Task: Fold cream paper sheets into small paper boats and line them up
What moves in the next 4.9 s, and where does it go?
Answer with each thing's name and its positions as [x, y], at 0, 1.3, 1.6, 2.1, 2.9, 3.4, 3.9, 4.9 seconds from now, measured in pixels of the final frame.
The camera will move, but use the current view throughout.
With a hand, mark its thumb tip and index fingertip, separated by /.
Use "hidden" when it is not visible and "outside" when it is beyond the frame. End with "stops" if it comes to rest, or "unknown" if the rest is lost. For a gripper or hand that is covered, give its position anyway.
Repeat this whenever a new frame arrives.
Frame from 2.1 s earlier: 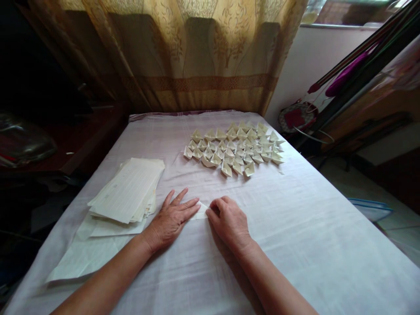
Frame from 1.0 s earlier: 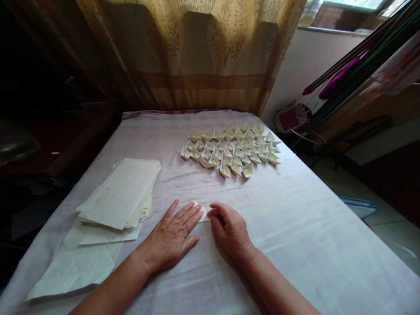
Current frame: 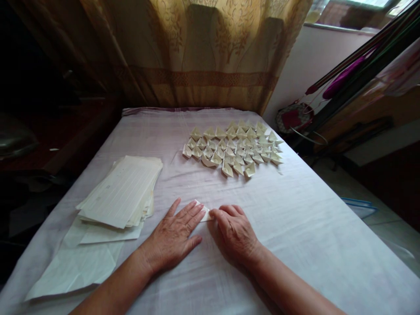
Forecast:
folded cream paper: [204, 214] [196, 210] [196, 210] [196, 210] [198, 209] [197, 216] stops
left hand: [200, 238]/[207, 213] [183, 212]/[182, 217] [183, 213]/[181, 216] [181, 219]/[185, 218] [183, 212]/[185, 211] [185, 211]/[186, 212] [185, 212]/[185, 211] [185, 207]/[183, 214]
right hand: [217, 221]/[211, 220] [211, 208]/[207, 208] [211, 207]/[208, 208] [209, 212]/[206, 212] [213, 208]/[209, 211] [210, 210]/[204, 212] [210, 211]/[203, 213] [213, 219]/[204, 215]

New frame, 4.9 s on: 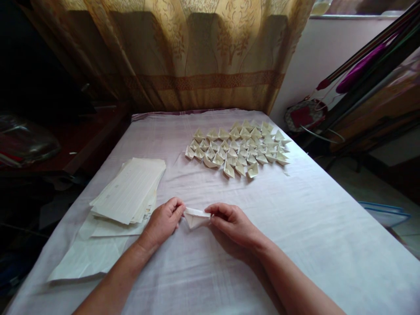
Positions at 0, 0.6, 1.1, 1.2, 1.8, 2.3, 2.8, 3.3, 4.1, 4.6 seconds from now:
folded cream paper: [195, 217] [192, 218] [193, 218] [193, 219] [192, 219] [192, 219] [196, 220] [199, 221] [201, 208] [200, 206]
left hand: [185, 207]/[183, 213] [187, 206]/[183, 213] [187, 207]/[183, 214] [187, 207]/[183, 214] [187, 207]/[183, 214] [187, 207]/[183, 214] [189, 211]/[186, 215] [191, 216]/[190, 220] [192, 212]/[190, 212] [192, 211]/[191, 208]
right hand: [212, 219]/[203, 215] [209, 219]/[205, 221] [210, 220]/[203, 217] [209, 220]/[202, 218] [210, 223]/[203, 222] [207, 222]/[202, 223] [212, 220]/[208, 213] [214, 216]/[207, 212] [220, 210]/[211, 210] [215, 209]/[210, 209]

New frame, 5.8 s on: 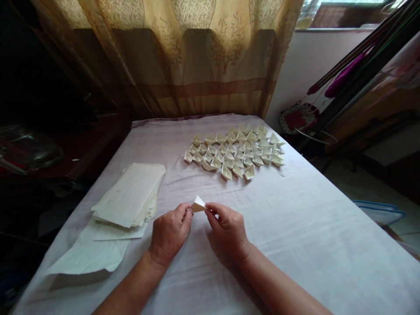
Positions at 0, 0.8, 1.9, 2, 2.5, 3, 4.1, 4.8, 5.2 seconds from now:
folded cream paper: [198, 205] [195, 211] [201, 214] [201, 214] [202, 218] [199, 215] [205, 219] stops
left hand: [189, 211]/[190, 210] [192, 219]/[192, 210] [194, 218]/[201, 209] [194, 219]/[202, 209] [191, 219]/[201, 214] [192, 218]/[197, 214] [195, 222]/[205, 214] [191, 238]/[206, 227] [192, 237]/[206, 228]
right hand: [210, 210]/[203, 207] [202, 217]/[196, 216] [205, 215]/[204, 216] [205, 215]/[204, 215] [209, 216]/[202, 213] [200, 215]/[201, 215] [214, 223]/[207, 218] stops

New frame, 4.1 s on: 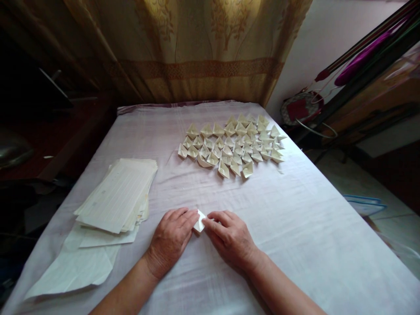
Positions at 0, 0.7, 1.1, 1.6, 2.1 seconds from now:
left hand: [189, 224]/[200, 215] [185, 241]/[201, 230] [186, 239]/[201, 229] [189, 243]/[203, 227] [191, 241]/[204, 227]

